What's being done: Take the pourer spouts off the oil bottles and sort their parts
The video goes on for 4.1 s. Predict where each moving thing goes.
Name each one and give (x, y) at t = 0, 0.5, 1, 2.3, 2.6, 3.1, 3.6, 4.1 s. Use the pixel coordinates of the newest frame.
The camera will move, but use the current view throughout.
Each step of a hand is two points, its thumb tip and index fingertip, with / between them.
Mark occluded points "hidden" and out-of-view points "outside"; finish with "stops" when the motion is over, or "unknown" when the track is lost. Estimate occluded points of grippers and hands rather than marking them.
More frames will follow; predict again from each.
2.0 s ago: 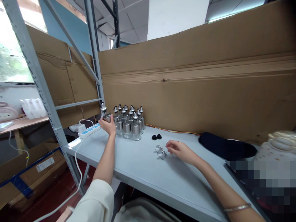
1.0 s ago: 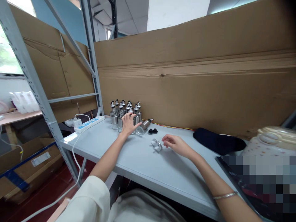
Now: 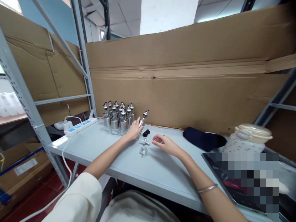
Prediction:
glass oil bottle with steel sleeve: (139, 126) (129, 126) (129, 126) (129, 126) (129, 126) (130, 125) (133, 131) (137, 155)
steel pourer spout: (145, 115) (128, 113) (128, 113) (128, 113) (128, 113) (129, 112) (134, 117) (137, 133)
black plastic spout lever: (147, 112) hidden hidden hidden hidden hidden (134, 112) (137, 126)
left hand: (142, 126)/(140, 118) (134, 130)/(129, 121) (130, 127)/(125, 119) (126, 127)/(114, 115) (127, 124)/(119, 114) (131, 118)/(129, 110) (134, 119)/(133, 115) (139, 134)/(140, 131)
right hand: (152, 142)/(153, 143) (153, 141)/(154, 144) (154, 142)/(154, 144) (147, 134)/(142, 133) (143, 137)/(142, 139) (138, 153)/(139, 143) (142, 137)/(142, 134) (144, 130)/(141, 126)

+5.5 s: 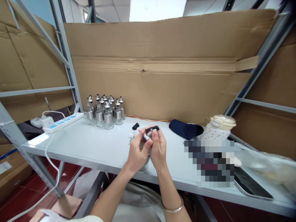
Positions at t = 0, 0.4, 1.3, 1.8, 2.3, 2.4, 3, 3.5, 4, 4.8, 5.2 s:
glass oil bottle with steel sleeve: (144, 160) (145, 161) (121, 136) (116, 123) (116, 121) (116, 121) (115, 122) (114, 123) (106, 121) stops
glass oil bottle with steel sleeve: (109, 119) (109, 119) (109, 119) (109, 119) (109, 119) (109, 119) (114, 126) (123, 122) (115, 120) stops
steel pourer spout: (148, 135) (147, 133) (170, 147) (160, 148) (158, 149) (158, 149) (158, 150) (157, 150) (155, 151) (148, 157) (147, 159)
steel pourer spout with black lever: (107, 105) (107, 105) (107, 105) (107, 105) (107, 105) (107, 105) (112, 111) (123, 107) (114, 106) stops
black plastic spout lever: (153, 128) (149, 124) (175, 144) (164, 145) (162, 145) (162, 145) (162, 145) (161, 146) (160, 147) (150, 152) (147, 153)
black rubber spout stopper: hidden hidden (165, 149) (156, 151) (154, 152) (154, 152) (154, 152) (153, 153) (152, 153) hidden hidden
left hand: (150, 139)/(150, 130) (148, 137)/(147, 128) (123, 116)/(122, 117) (116, 110)/(115, 109) (117, 115)/(105, 108) (116, 115)/(102, 108) (116, 117)/(113, 116) (124, 115)/(121, 109) (116, 113)/(113, 106) (153, 168)/(152, 159) (149, 167)/(151, 166)
right hand: (154, 130)/(144, 130) (150, 124)/(143, 130) (176, 145)/(170, 145) (164, 146)/(161, 147) (163, 146)/(159, 148) (162, 147)/(158, 148) (163, 147)/(159, 150) (162, 147)/(160, 154) (160, 148)/(157, 150) (150, 157)/(148, 149) (147, 157)/(146, 148)

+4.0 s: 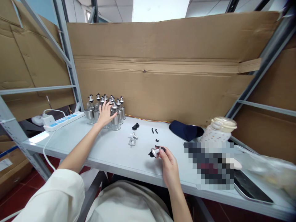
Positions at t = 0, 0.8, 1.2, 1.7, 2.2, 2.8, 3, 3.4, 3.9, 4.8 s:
steel pourer spout: (155, 152) (147, 158) (146, 160) (147, 159) (147, 159) (147, 161) (146, 160) (146, 160) (146, 160) (146, 151)
black plastic spout lever: (160, 148) (149, 153) (147, 153) (149, 152) (150, 153) (153, 154) (153, 146) (159, 128) (156, 131) (156, 132)
small black spout cap: hidden hidden hidden hidden hidden (148, 151) (147, 151) (147, 151) (146, 151) (145, 144)
black rubber spout stopper: (151, 154) hidden hidden hidden hidden (145, 165) (145, 164) (144, 164) (144, 164) (145, 161)
left hand: (116, 113)/(114, 106) (152, 169)/(151, 160) (148, 168)/(150, 167) (149, 166)/(147, 167) (148, 166)/(145, 167) (153, 167)/(147, 167) (153, 167)/(148, 166) (152, 167)/(148, 167) (151, 166)/(147, 166) (152, 157)/(149, 153)
right hand: (160, 149)/(156, 151) (149, 158)/(147, 149) (146, 158)/(146, 149) (148, 154)/(146, 150) (147, 152)/(145, 155) (155, 149)/(151, 151) (156, 147)/(155, 147) (162, 129)/(160, 130) (157, 131)/(155, 130) (150, 139)/(146, 140)

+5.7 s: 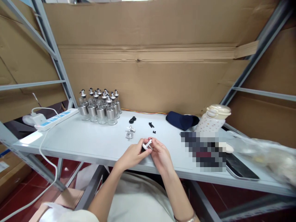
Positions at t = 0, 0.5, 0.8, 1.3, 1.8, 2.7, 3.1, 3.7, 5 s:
small black spout cap: (151, 140) (152, 139) (158, 137) (154, 125) (158, 131) (155, 132) (155, 131) (157, 132) (157, 133)
black rubber spout stopper: (143, 149) (143, 147) (139, 144) stops
left hand: (151, 150)/(148, 145) (150, 148)/(148, 148) (147, 143)/(142, 147) (147, 145)/(141, 148) stops
right hand: (152, 138)/(150, 140) (154, 136)/(152, 138) (155, 137)/(160, 137) (156, 126)/(159, 125) (161, 133)/(160, 131) (153, 131)/(155, 133) (153, 131)/(153, 131) (158, 136)/(155, 132) (153, 131)/(151, 128)

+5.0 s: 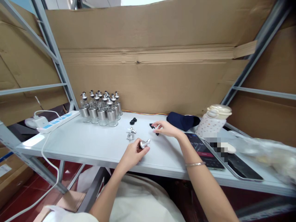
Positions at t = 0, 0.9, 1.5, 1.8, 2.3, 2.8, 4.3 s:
steel pourer spout: (144, 144) (144, 147) (141, 144) (142, 144) (148, 142) (147, 144) (137, 138)
black rubber spout stopper: (140, 146) (143, 147) (138, 143) (139, 143) (139, 121) (137, 123) (137, 124)
left hand: (149, 148)/(144, 149) (143, 142)/(140, 151) (135, 136)/(133, 147) (137, 136)/(132, 147) (139, 121)/(135, 123) (136, 122)/(138, 119) (135, 139)/(136, 127)
right hand: (154, 132)/(151, 129) (147, 147)/(150, 156) (144, 147)/(140, 147) (145, 143)/(145, 157) (150, 142)/(147, 144) (151, 144)/(150, 142) (137, 153)/(135, 145)

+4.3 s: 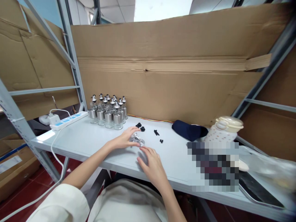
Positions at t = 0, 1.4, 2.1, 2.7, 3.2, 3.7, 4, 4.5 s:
glass oil bottle with steel sleeve: (117, 120) (147, 156) (150, 160) (148, 156) (116, 119) (117, 122) stops
steel pourer spout with black lever: (117, 106) (150, 133) (156, 133) (172, 142) (157, 149) (155, 151) (153, 151) (151, 151)
left hand: (139, 143)/(141, 131) (151, 141)/(149, 131) (154, 135)/(158, 136) (156, 137)/(156, 137) (120, 100)/(116, 100) (118, 108)/(118, 107) (120, 113)/(117, 107) (122, 115)/(116, 107)
right hand: (140, 158)/(138, 149) (163, 143)/(157, 134) (151, 132)/(150, 129) (165, 141)/(171, 143) (158, 147)/(157, 145) (154, 148)/(152, 147) (153, 150)/(150, 148) (150, 151)/(148, 149)

